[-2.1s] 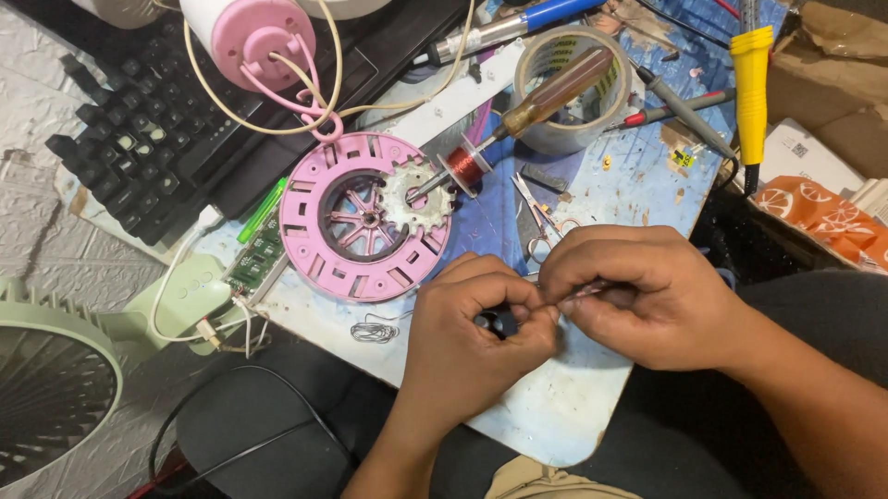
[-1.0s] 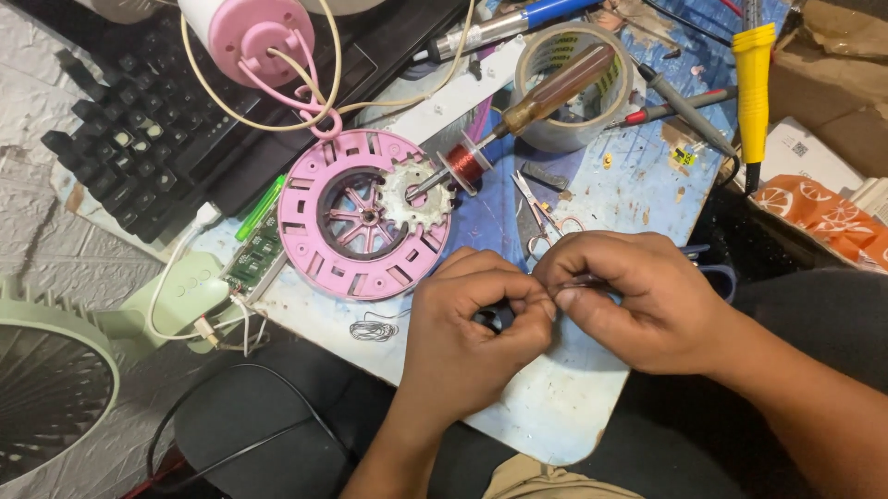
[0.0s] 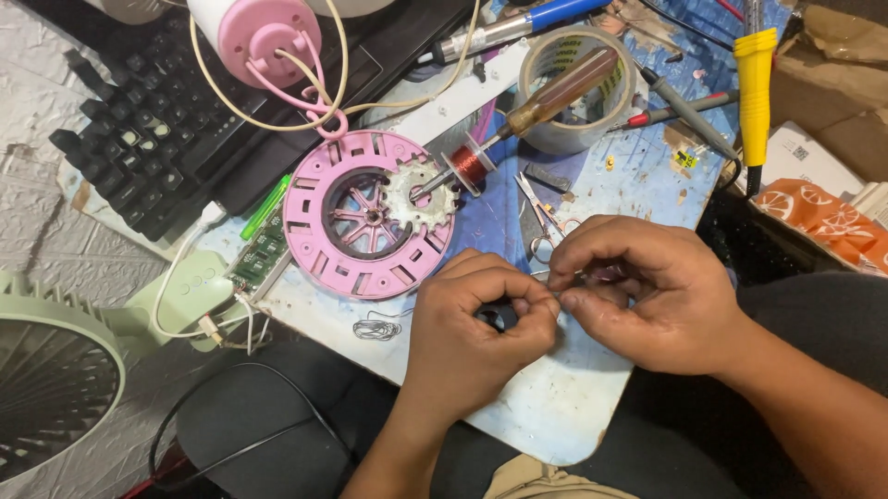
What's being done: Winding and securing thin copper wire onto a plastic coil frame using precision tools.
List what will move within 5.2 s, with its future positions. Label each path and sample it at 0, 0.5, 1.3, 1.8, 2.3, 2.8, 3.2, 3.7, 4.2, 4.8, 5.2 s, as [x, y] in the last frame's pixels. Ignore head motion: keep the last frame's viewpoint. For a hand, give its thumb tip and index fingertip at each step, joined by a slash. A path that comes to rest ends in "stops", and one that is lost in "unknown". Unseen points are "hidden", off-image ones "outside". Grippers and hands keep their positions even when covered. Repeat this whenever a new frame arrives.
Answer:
pink tweezers: [599, 277] [600, 278] [597, 276] [625, 298] [543, 328] [572, 324] stops
small rose-gold scissors: [542, 216] [542, 216] [542, 216] [542, 216] [542, 216] [542, 216] [542, 216] [542, 216] [557, 216] [552, 224] [573, 209]
small dark coil with thin wire: [495, 316] [494, 317] [494, 315] [493, 305] [479, 298] [484, 294] [486, 296] [494, 296] [519, 296] [497, 295] [494, 294]
left hand: [540, 307]/[544, 314] [562, 302]/[562, 296] [555, 293]/[557, 295] [541, 290]/[548, 301] [524, 270]/[530, 275] [526, 270]/[535, 276] [528, 271]/[536, 277] [533, 273]/[543, 274] [545, 281]/[550, 281] [538, 270]/[545, 267] [534, 271]/[542, 274]
right hand: [566, 295]/[559, 274] [571, 284]/[564, 265] [571, 284]/[568, 259] [637, 304]/[614, 288] [581, 328]/[555, 322] [570, 246]/[580, 219] [574, 237]/[568, 201] [578, 244]/[572, 201] [583, 256]/[564, 205] [583, 256]/[579, 271] [544, 233]/[542, 178]

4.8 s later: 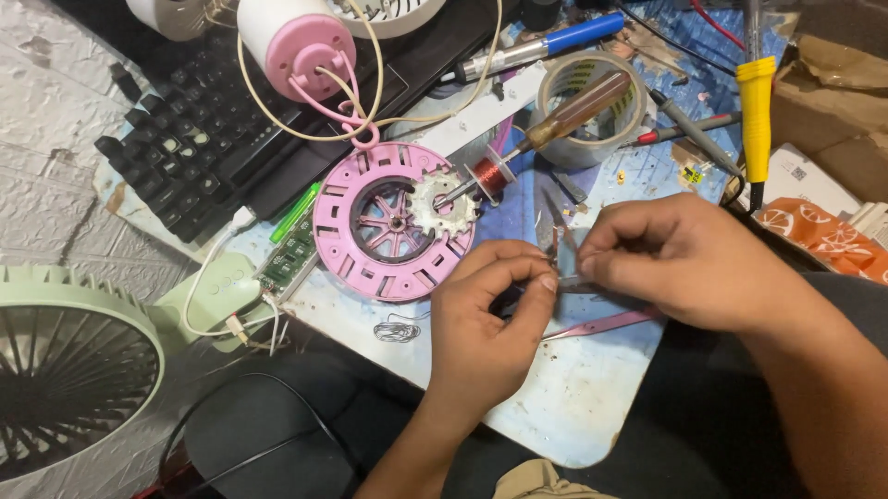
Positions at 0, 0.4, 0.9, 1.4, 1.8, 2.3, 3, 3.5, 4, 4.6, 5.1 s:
small rose-gold scissors: [562, 230] [584, 215] [669, 235] [575, 280] [585, 291] [570, 302] [579, 309] stops
left hand: [546, 277]/[552, 275] [542, 277]/[550, 280] [547, 275]/[558, 275] [538, 273]/[543, 266] [536, 271]/[542, 266] [537, 275]/[541, 268] [548, 283]/[552, 279] [550, 285]/[554, 280] [544, 288]/[550, 299] [546, 287]/[556, 288] [551, 287]/[558, 286]
right hand: [588, 266]/[584, 280] [552, 242]/[549, 190] [628, 237]/[602, 196] [600, 340]/[544, 232] [586, 260]/[543, 234] [573, 281]/[553, 263] [568, 286]/[556, 267] [566, 284]/[557, 280] [568, 282]/[560, 279] [571, 282]/[552, 269] [568, 283]/[559, 279]

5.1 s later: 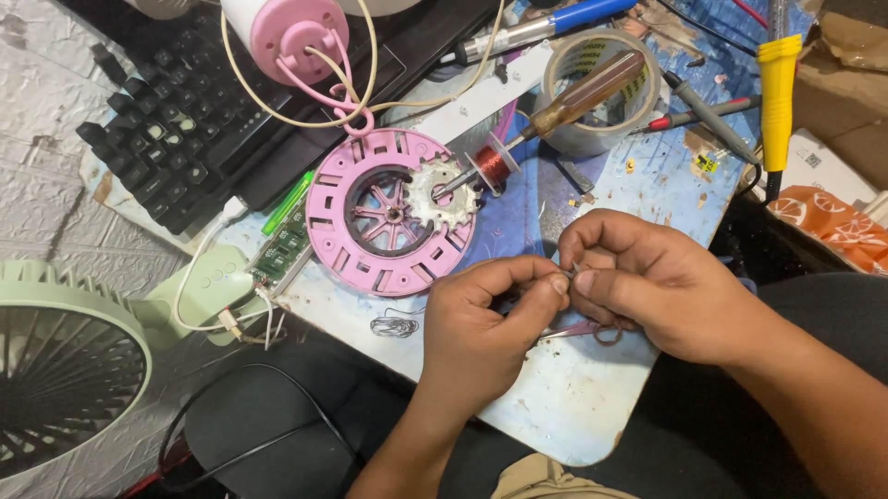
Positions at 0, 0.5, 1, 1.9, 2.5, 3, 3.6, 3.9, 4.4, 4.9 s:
small rose-gold scissors: [595, 305] [593, 305] [572, 318] [582, 318] [585, 317] [580, 313] [583, 309] [594, 313] [587, 310] [587, 309]
right hand: [576, 278]/[566, 274] [574, 282]/[567, 280] [583, 293]/[593, 285] [587, 290]/[596, 286] [577, 287]/[568, 266] [572, 284]/[564, 270] [576, 277]/[572, 262] [577, 285]/[556, 250] [574, 289]/[566, 270] [572, 283]/[567, 268]

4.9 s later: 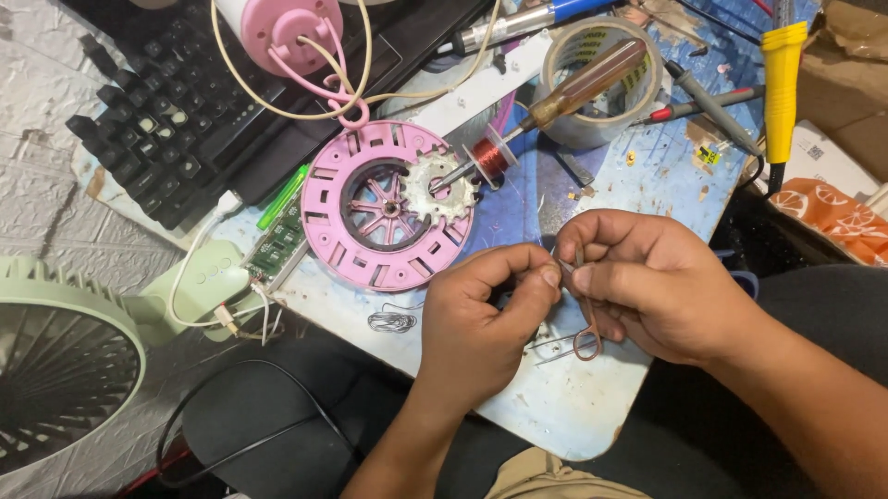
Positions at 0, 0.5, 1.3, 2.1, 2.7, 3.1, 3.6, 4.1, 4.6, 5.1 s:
right hand: [572, 279]/[567, 263] [572, 282]/[561, 259] [586, 272]/[575, 251] [571, 278]/[565, 261] [577, 276]/[554, 249] [572, 276]/[567, 261] [577, 277]/[556, 249] [572, 276]/[563, 261] [572, 276]/[552, 250] [584, 263]/[574, 244]

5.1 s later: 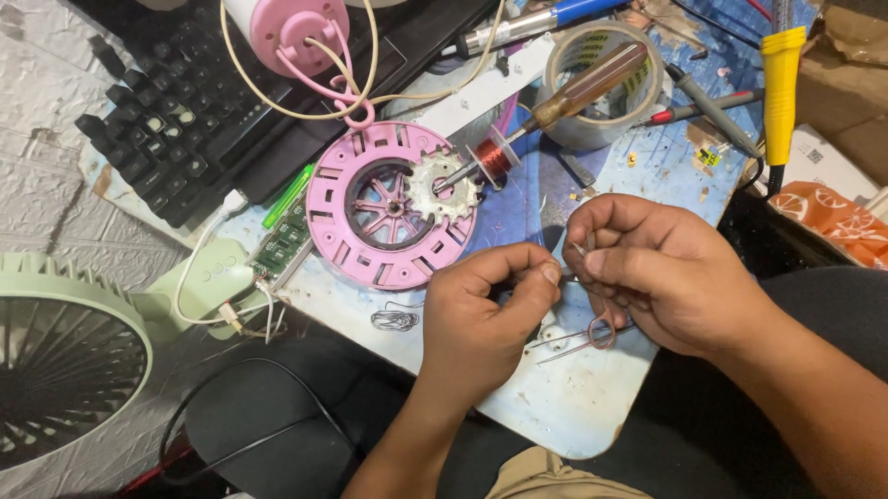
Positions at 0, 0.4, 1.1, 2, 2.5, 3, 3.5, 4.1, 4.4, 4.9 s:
left hand: [550, 268]/[557, 289] [552, 266]/[557, 285] [550, 267]/[557, 285] [550, 265]/[555, 288] [552, 266]/[556, 282] [551, 268]/[554, 289] [548, 267]/[553, 286] [547, 269]/[553, 287] [550, 274]/[555, 279] [553, 275]/[556, 271]
right hand: [586, 265]/[576, 246] [574, 278]/[563, 257] [573, 276]/[567, 259] [575, 275]/[565, 258] [575, 274]/[554, 249] [576, 271]/[567, 256] [570, 277]/[558, 258] [591, 269]/[579, 247] [577, 277]/[553, 244] [572, 277]/[560, 259]

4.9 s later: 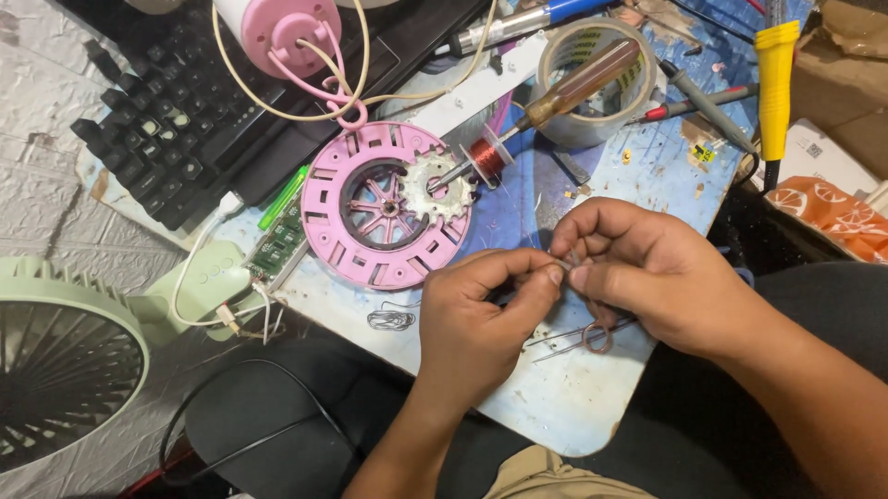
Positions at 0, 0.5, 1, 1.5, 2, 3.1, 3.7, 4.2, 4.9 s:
right hand: [571, 275]/[559, 256] [566, 273]/[554, 258] [571, 272]/[558, 262] [580, 275]/[572, 265] [583, 279]/[584, 276] [567, 275]/[558, 260] [581, 272]/[561, 236] [570, 274]/[561, 259] [572, 270]/[551, 242]

